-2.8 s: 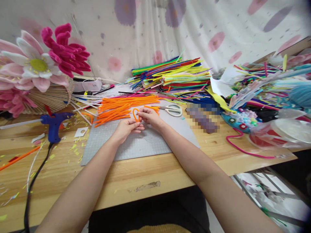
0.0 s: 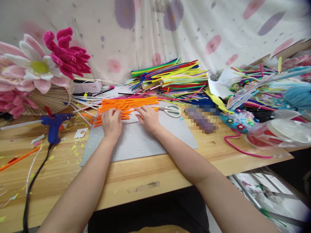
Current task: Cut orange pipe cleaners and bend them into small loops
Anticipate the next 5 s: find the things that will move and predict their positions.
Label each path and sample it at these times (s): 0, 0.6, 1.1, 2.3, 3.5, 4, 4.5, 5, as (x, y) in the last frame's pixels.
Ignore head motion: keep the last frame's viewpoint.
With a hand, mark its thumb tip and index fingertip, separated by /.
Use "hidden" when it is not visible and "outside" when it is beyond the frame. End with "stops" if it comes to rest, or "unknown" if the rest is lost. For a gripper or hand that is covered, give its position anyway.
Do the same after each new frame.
orange pipe cleaner: (127, 111) (134, 108) (134, 115) (139, 117) (141, 119) (148, 115) (147, 111) hidden
left hand: (121, 114)/(123, 113) (130, 117)/(131, 116) (138, 123)/(140, 122) (140, 129)/(141, 129) (141, 129)/(142, 128) (134, 119)/(135, 119) (111, 117)/(110, 118) (125, 115)/(126, 115)
right hand: (136, 115)/(134, 110) (140, 109)/(141, 111) (136, 112)/(138, 113) (139, 107)/(135, 113) (139, 107)/(139, 112) (146, 103)/(147, 109) (142, 113)/(144, 112) (146, 103)/(146, 110)

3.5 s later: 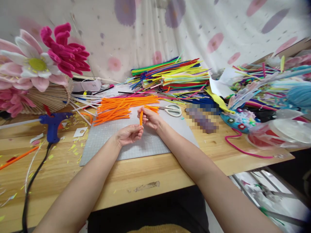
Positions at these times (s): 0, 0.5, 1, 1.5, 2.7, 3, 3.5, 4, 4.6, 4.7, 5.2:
orange pipe cleaner: (141, 118) (148, 114) (147, 110) hidden hidden hidden hidden hidden hidden hidden hidden
orange pipe cleaner: hidden hidden hidden (129, 114) (134, 114) (134, 115) (140, 117) (140, 117) (142, 118) (142, 117) (146, 111)
left hand: (141, 128)/(142, 128) (134, 118)/(135, 118) (111, 116)/(110, 117) (124, 114)/(126, 114) (139, 120)/(139, 118) (140, 121)/(139, 119) (143, 127)/(142, 127) (143, 126)/(143, 126) (145, 126)/(144, 126) (146, 127)/(145, 126) (110, 113)/(109, 111)
right hand: (139, 106)/(139, 111) (146, 102)/(147, 108) (143, 112)/(144, 111) (147, 102)/(146, 109) (136, 115)/(139, 118) (134, 116)/(137, 118) (141, 110)/(136, 113) (140, 110)/(136, 113) (139, 109)/(142, 112) (139, 108)/(143, 111) (146, 111)/(147, 114)

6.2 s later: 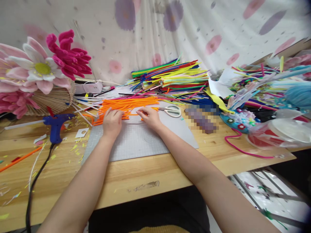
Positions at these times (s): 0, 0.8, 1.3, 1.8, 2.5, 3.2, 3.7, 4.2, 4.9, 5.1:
orange pipe cleaner: (128, 115) (131, 110) (134, 114) (133, 115) (139, 117) (141, 118) (143, 119) (148, 110) hidden hidden
left hand: (120, 115)/(125, 115) (119, 112)/(120, 110) (138, 120)/(139, 118) (140, 122)/(140, 121) (143, 128)/(145, 125) (143, 127)/(145, 125) (147, 128)/(147, 127) (124, 114)/(124, 111) (128, 118)/(130, 114) (131, 120)/(133, 114)
right hand: (137, 112)/(137, 113) (140, 110)/(140, 112) (136, 116)/(139, 117) (135, 117)/(139, 118) (139, 110)/(134, 114) (140, 109)/(138, 111) (141, 110)/(139, 112) (145, 108)/(145, 109) (156, 111)/(152, 111) (160, 110)/(154, 110)

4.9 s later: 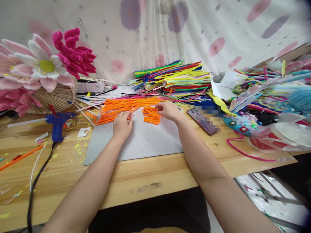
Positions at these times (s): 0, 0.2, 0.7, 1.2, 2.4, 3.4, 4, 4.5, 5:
orange pipe cleaner: (133, 113) (134, 113) (137, 113) (134, 115) (136, 118) (134, 117) (135, 117) (135, 119) (134, 117)
left hand: (131, 118)/(132, 114) (134, 120)/(135, 114) (137, 115)/(136, 115) (135, 114)/(134, 116) (137, 116)/(134, 116) (137, 117)/(133, 116) (134, 118)/(132, 117) (137, 119)/(134, 117) (133, 115)/(131, 116)
right hand: (159, 112)/(154, 111) (163, 110)/(156, 111) (143, 113)/(140, 110) (138, 118)/(136, 114) (136, 123)/(138, 119) (139, 123)/(138, 123) (141, 119)/(139, 119) (139, 121)/(138, 119) (138, 121)/(138, 122)

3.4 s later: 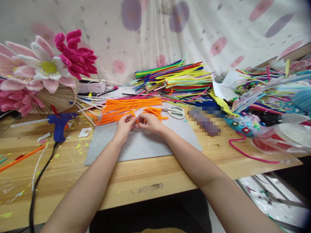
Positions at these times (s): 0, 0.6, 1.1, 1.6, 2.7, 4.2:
orange pipe cleaner: (135, 118) (136, 118) (136, 120) (135, 117) (137, 111) (142, 104)
left hand: (138, 118)/(134, 116) (135, 119)/(133, 118) (137, 119)/(135, 118) (134, 115)/(132, 116) (128, 115)/(129, 112) (139, 123)/(141, 122)
right hand: (140, 124)/(139, 123) (142, 120)/(140, 120) (140, 122)/(139, 120) (139, 122)/(139, 122) (145, 110)/(144, 111) (141, 114)/(144, 114)

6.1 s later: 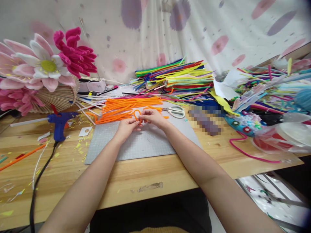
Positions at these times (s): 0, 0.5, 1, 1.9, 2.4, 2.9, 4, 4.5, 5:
orange pipe cleaner: (137, 115) (139, 116) (137, 118) (142, 117) (143, 116) (146, 117) stops
left hand: (144, 122)/(142, 122) (145, 124)/(145, 124) (145, 125)/(145, 126) (146, 127)/(146, 126) (147, 126)/(148, 124) (147, 128)/(149, 125) (151, 127)/(150, 127) stops
right hand: (138, 116)/(141, 118) (138, 117)/(143, 118) (137, 119)/(141, 120) (144, 112)/(138, 114) (143, 111)/(141, 113) (145, 109)/(143, 112) (141, 111)/(141, 113) (142, 111)/(141, 111) (143, 112)/(142, 111)

